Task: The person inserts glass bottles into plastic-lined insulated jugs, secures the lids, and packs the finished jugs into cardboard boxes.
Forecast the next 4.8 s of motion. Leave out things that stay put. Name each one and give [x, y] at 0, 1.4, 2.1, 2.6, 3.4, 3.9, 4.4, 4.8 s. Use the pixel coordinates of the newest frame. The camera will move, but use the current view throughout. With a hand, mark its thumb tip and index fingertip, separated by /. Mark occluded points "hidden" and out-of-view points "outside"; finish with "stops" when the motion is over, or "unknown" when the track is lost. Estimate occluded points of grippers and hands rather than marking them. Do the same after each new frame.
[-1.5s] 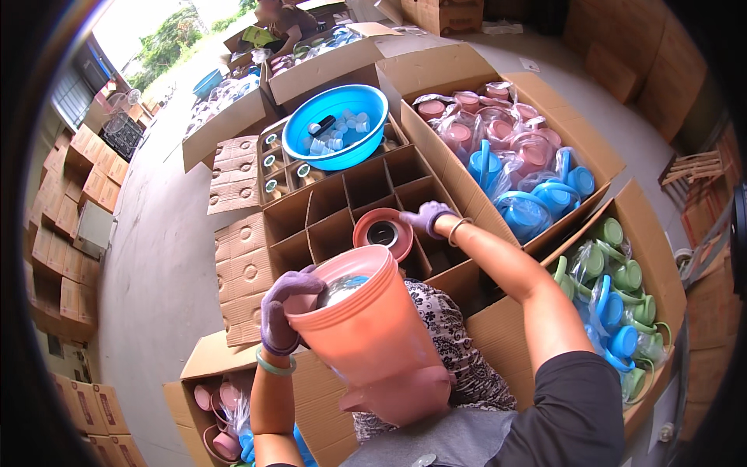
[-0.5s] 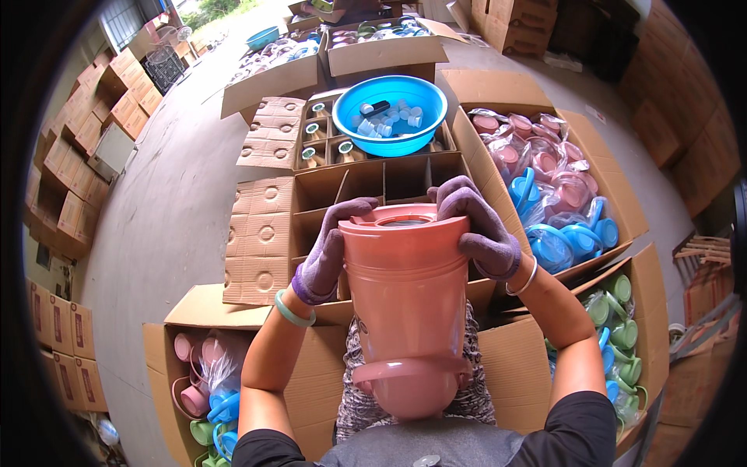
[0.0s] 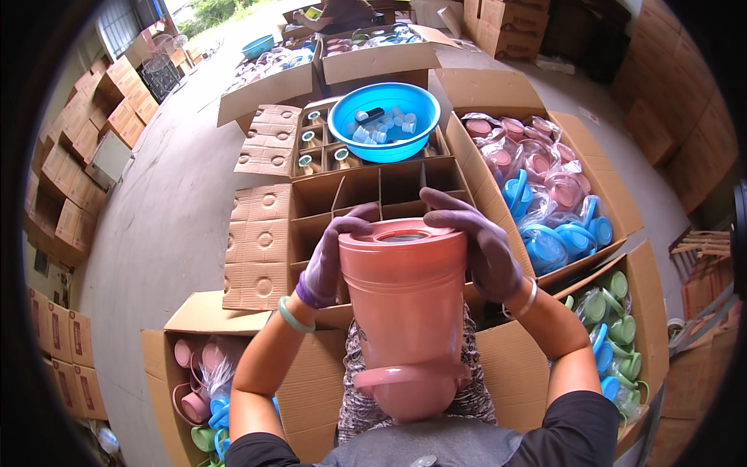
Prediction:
pink insulated jug: [406, 318] [416, 323] [415, 330] [413, 324] [340, 362] [362, 335] [399, 311] [399, 311]
pink jug base ring: [403, 236] [417, 239] [411, 251] [406, 258] [263, 313] [320, 281] [385, 237] [385, 237]
clear plastic bag: hidden hidden hidden hidden [398, 301] [398, 222] [429, 175] [413, 199]
left hand: [328, 229]/[372, 226] [350, 253]/[391, 216] [352, 219]/[377, 254] [340, 221]/[358, 262] [228, 281]/[246, 308] [278, 248]/[287, 284] [383, 174]/[381, 174] [347, 185]/[342, 175]
right hand: [494, 232]/[433, 206] [469, 230]/[442, 221] [437, 272]/[407, 260] [404, 264]/[402, 248] [429, 233]/[446, 221] [395, 135]/[393, 141] [425, 104]/[420, 114] [448, 191]/[452, 184]

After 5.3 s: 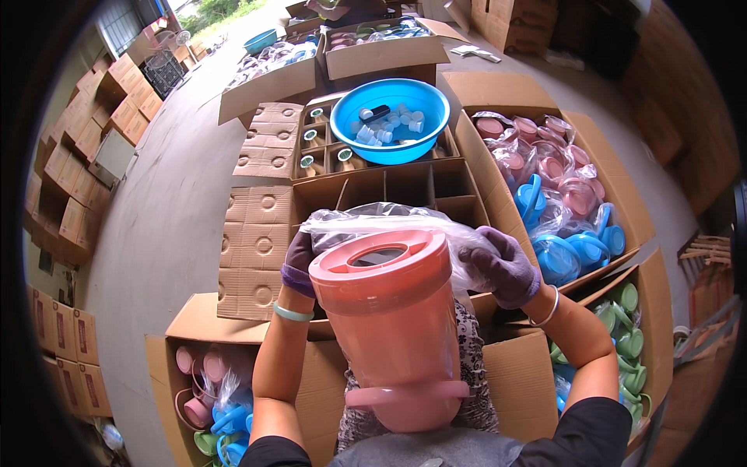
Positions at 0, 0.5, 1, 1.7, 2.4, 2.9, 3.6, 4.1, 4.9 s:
pink insulated jug: [394, 333] [384, 337] [369, 358] [160, 343] [241, 391] [250, 373] stops
pink jug base ring: [378, 257] [363, 240] hidden hidden hidden hidden hidden hidden hidden
clear plastic bag: [403, 228] [391, 295] [360, 328] [184, 404] [255, 404] [255, 389] hidden hidden hidden
empty cardboard box with dividers: [391, 216] [391, 216] [391, 216] [391, 216] [391, 216] [389, 235] [381, 240] [373, 233] [566, 134]
left hand: [308, 223]/[330, 215] [349, 374]/[338, 353] [376, 456]/[353, 437] [88, 309]/[83, 276] [201, 363]/[201, 365] [370, 338]/[365, 310] [374, 345]/[371, 340] [366, 416]/[366, 412] unknown
right hand: [476, 253]/[462, 248] [457, 361]/[449, 353] [422, 405]/[424, 396] [134, 325]/[137, 333] [285, 439]/[274, 410] [404, 391]/[404, 378] [399, 357]/[394, 359] [440, 335]/[427, 332] [614, 269]/[599, 249]

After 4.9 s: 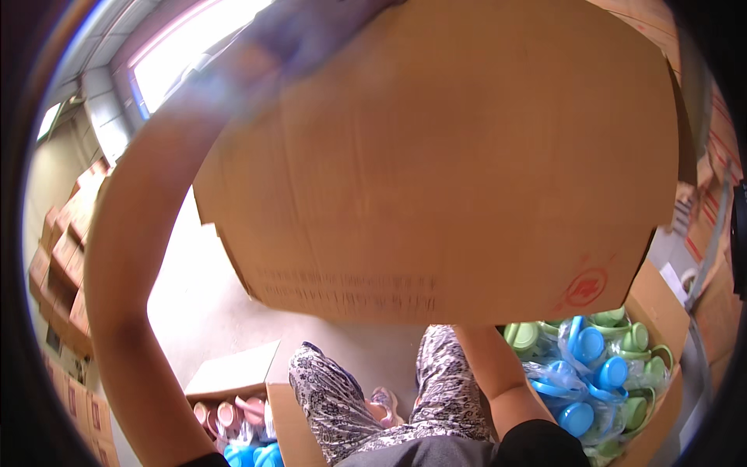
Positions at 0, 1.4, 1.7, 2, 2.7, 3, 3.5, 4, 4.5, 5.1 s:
empty cardboard box with dividers: [438, 175] [501, 145] [511, 149] [511, 171] [545, 179] [544, 197] [532, 207] [521, 202] [532, 204] [432, 237]
white liner sheet: hidden [523, 144] [516, 159] [504, 193] [525, 219] [523, 205] [516, 198] [517, 193] [529, 208] [595, 183]
left hand: [383, 20]/[382, 12] [424, 109]/[415, 114] [405, 95]/[400, 103] [375, 91]/[373, 103] [565, 177]/[584, 101] [610, 177]/[596, 132] [583, 136]/[563, 116] [466, 236]/[484, 216] [363, 197]/[339, 161] [330, 200]/[327, 197]
right hand: [478, 243]/[446, 233] [504, 196]/[513, 172] [511, 222]/[515, 214] [483, 271]/[485, 270] [476, 257]/[479, 256] [538, 282]/[543, 265] [521, 368]/[534, 349] [541, 268]/[547, 255] [647, 291]/[667, 271] [709, 290]/[704, 278]

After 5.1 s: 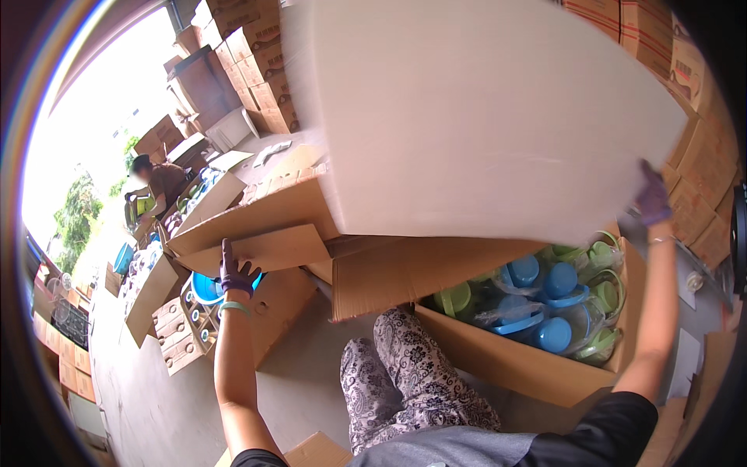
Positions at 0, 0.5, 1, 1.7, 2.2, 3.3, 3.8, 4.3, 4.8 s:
empty cardboard box with dividers: [338, 239] [408, 208] [416, 219] [358, 152] [476, 277] [502, 294] [521, 281] [720, 339] hidden
white liner sheet: [479, 123] [676, 318] [648, 398] stops
left hand: [229, 252]/[224, 249] [249, 248]/[245, 244] [217, 259]/[228, 259] [205, 222]/[207, 217] [354, 386]/[359, 391] [410, 230]/[408, 218] [339, 244]/[344, 251] [683, 311]/[681, 268] [384, 314]/[382, 292]
right hand: [633, 173]/[622, 164] [668, 378]/[658, 383] [626, 305]/[629, 300] [540, 163]/[533, 155] [638, 348]/[632, 339] [596, 381]/[585, 367] [591, 383]/[592, 387] unknown

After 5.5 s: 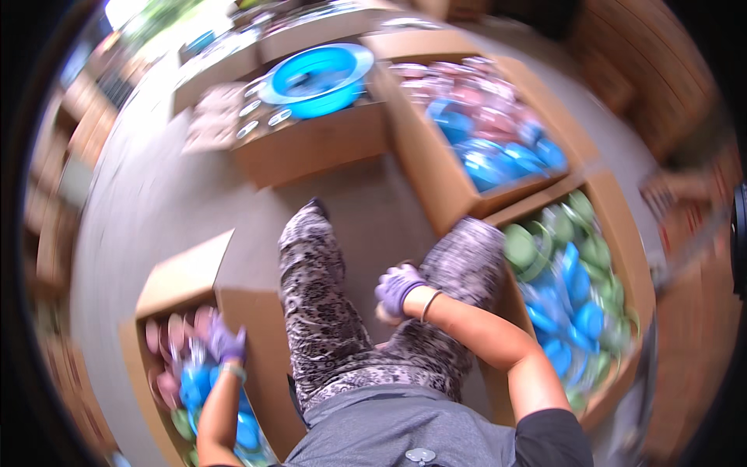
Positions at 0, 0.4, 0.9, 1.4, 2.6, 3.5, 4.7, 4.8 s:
cardboard box of bagged jugs: [204, 374] [209, 381] [194, 382] [197, 375] [167, 188] stops
pink plastic stool: hidden [412, 354] [380, 264] hidden [346, 236] stops
blue plastic basin: [317, 79] [317, 79] [317, 79] [317, 79] [176, 170] [182, 225] [214, 161] [214, 161]
cardboard box of glass bottles: [309, 126] [309, 126] [309, 126] [309, 126] [309, 126] [320, 119] [317, 101] [317, 101]
left hand: [242, 329]/[220, 313] [265, 353]/[241, 340] [266, 365]/[245, 353] [272, 386]/[240, 369] [168, 233]/[173, 236] [195, 256]/[203, 255] [301, 95]/[307, 80] [299, 98]/[306, 82]
right hand: [389, 307]/[392, 299] [388, 363]/[388, 365] [339, 302]/[340, 305] [358, 115]/[362, 124] [202, 154]/[218, 159] [362, 50]/[366, 49] [370, 77]/[372, 67] [364, 81]/[366, 69]

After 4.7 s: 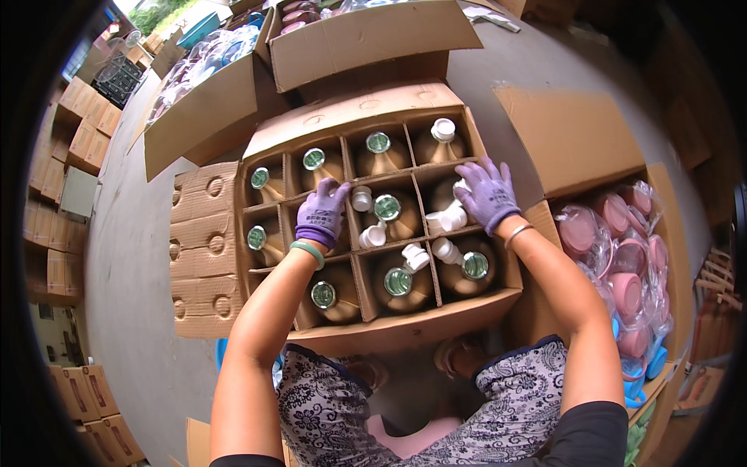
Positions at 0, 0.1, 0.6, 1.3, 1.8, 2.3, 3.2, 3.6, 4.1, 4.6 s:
white plastic cap: [338, 190] [336, 193] [385, 193] [397, 198] [388, 205] stops
white plastic cap: [362, 198] [362, 198] [362, 198] [362, 198] [364, 200] [304, 182] [375, 147] [369, 142] stops
white plastic cap: [373, 237] [373, 237] [373, 237] [373, 237] [373, 237] [373, 237] [373, 237] [372, 234] [244, 184] [261, 177]
white plastic cap: [455, 216] [452, 216] [461, 215] [465, 187] stops
white plastic cap: [437, 222] [437, 222] [437, 222] [437, 222] [437, 222] [437, 222] [431, 224] [411, 196] [313, 160] [318, 153]
white plastic cap: [451, 255] [451, 255] [451, 255] [455, 255] [464, 260] [473, 265] [473, 265] [473, 265] hidden hidden
white plastic cap: [441, 246] [441, 246] [441, 246] [441, 246] [440, 248] [391, 275] [392, 285] stops
left hand: [339, 212]/[348, 186] [336, 215]/[345, 187] [392, 203]/[385, 175] [422, 215]/[414, 181] [360, 215]/[369, 193] [317, 185]/[291, 170] [393, 145]/[374, 120] [384, 231]/[362, 228] [244, 174]/[236, 161] [257, 164]/[257, 165]
right hand: [459, 192]/[462, 167] [447, 197]/[451, 169] [460, 226]/[462, 200] [454, 269]/[464, 248] [436, 256]/[442, 234] [365, 288]/[370, 270] [428, 232]/[428, 202] [414, 205]/[410, 170] [300, 173]/[302, 160] [308, 157]/[315, 138]

